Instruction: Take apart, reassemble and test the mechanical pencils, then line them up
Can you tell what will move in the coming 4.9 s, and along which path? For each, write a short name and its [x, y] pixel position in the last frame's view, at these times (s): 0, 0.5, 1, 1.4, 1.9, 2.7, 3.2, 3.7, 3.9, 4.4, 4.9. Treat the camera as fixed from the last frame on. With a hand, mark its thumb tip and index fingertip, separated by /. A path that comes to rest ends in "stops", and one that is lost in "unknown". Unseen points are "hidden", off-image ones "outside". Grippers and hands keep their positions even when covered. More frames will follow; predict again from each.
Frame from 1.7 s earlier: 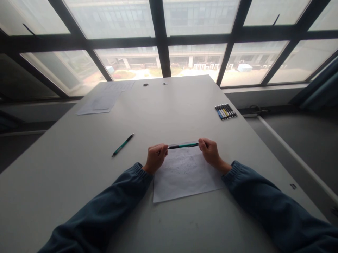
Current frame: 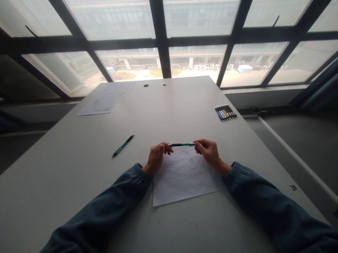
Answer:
left hand: [164, 145]/[171, 149] [173, 149]/[173, 147] [171, 148]/[170, 153] [168, 148]/[171, 143] [171, 148]/[171, 148] [168, 148]/[168, 154] stops

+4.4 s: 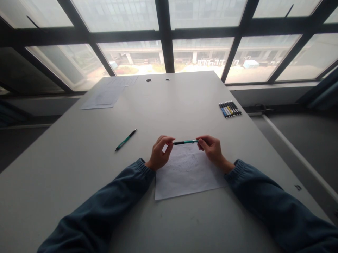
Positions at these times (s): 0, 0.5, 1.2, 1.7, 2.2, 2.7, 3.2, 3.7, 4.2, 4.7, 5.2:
green and black pencil barrel: [186, 142] [186, 143] [190, 139] [209, 130] [192, 133] [192, 139] stops
thin inner lead tube: hidden hidden [176, 142] [178, 138] [182, 143] [183, 146] [184, 144] [188, 141] [188, 144] stops
small metal pencil tip cone: [173, 143] [173, 145] [174, 142] [169, 140] [174, 144] [175, 146] [176, 145] [174, 141] [175, 144] [167, 133] [169, 138]
left hand: [172, 144]/[175, 141] [172, 143]/[173, 141] [174, 143]/[174, 143] [170, 141]/[170, 143] [175, 145]/[175, 145] [176, 147]/[177, 147] [177, 146]/[177, 146] [174, 142]/[175, 142] [174, 146]/[176, 145] [167, 135]/[168, 133] [169, 141]/[171, 134]
right hand: [199, 140]/[197, 140] [198, 141]/[196, 141] [203, 137]/[201, 136] [221, 128]/[219, 129] [201, 136]/[201, 136] [201, 139]/[200, 140] [201, 137]/[199, 138] [198, 140]/[196, 143] [196, 145]/[196, 148] [198, 142]/[197, 145] [198, 142]/[197, 145]

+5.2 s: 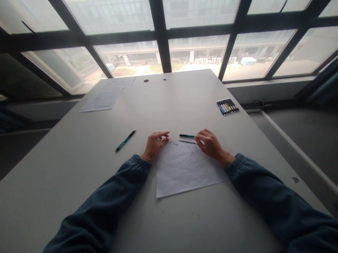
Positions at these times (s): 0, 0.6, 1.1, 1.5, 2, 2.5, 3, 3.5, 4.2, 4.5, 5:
small metal pencil tip cone: [168, 136] [170, 136] [169, 136] [169, 136] [169, 136] [169, 136] [169, 136] [169, 136] [169, 136] [168, 137] [175, 139]
left hand: [168, 139]/[170, 132] [168, 138]/[169, 132] [167, 134]/[167, 128] [176, 144]/[177, 142] [175, 145]/[176, 146] [174, 141]/[174, 142] [174, 142]/[175, 142] [177, 145]/[178, 144] [168, 138]/[168, 135] [169, 137]/[169, 137] [175, 141]/[175, 140]
right hand: [196, 139]/[195, 142] [196, 138]/[196, 142] [202, 133]/[197, 132] [195, 139]/[194, 141] [194, 143]/[195, 145] [194, 140]/[195, 143] [194, 140]/[194, 143] [191, 145]/[191, 147] [194, 141]/[193, 144] stops

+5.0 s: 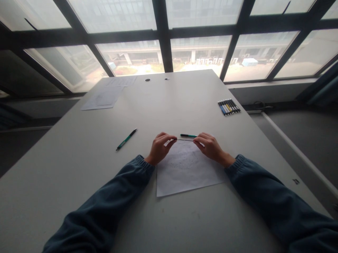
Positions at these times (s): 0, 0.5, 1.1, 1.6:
left hand: [177, 141]/[177, 139] [178, 142]/[178, 141] [179, 146]/[180, 145] [174, 139]/[174, 141]

